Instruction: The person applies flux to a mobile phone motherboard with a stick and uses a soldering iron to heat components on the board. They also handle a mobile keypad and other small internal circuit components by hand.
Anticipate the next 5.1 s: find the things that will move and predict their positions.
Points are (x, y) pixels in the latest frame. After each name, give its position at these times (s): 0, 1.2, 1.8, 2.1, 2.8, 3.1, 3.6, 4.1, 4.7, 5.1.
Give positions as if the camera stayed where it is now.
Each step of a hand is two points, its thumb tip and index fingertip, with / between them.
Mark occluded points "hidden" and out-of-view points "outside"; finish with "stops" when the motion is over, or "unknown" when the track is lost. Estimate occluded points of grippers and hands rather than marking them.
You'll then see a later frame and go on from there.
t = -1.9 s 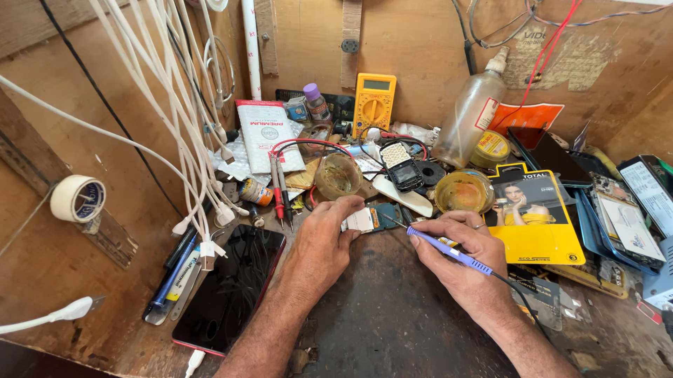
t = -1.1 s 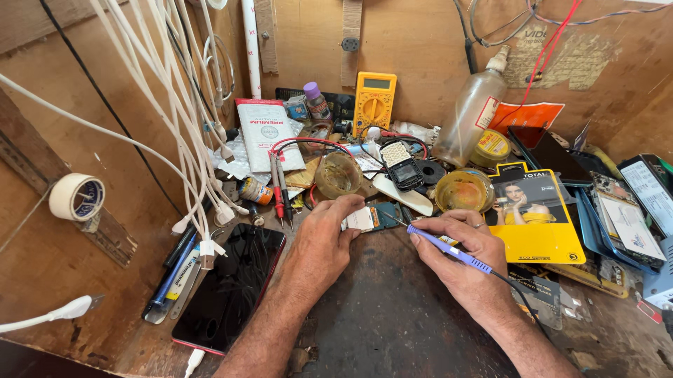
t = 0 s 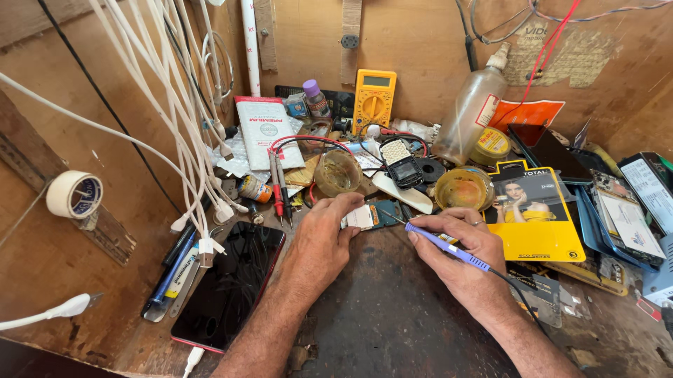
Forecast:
right hand: (415, 241)/(415, 223) (421, 241)/(422, 224) (419, 244)/(421, 230) (419, 244)/(420, 230) (420, 247)/(420, 232) (419, 246)/(419, 232) (420, 246)/(419, 231) (422, 247)/(422, 235) stops

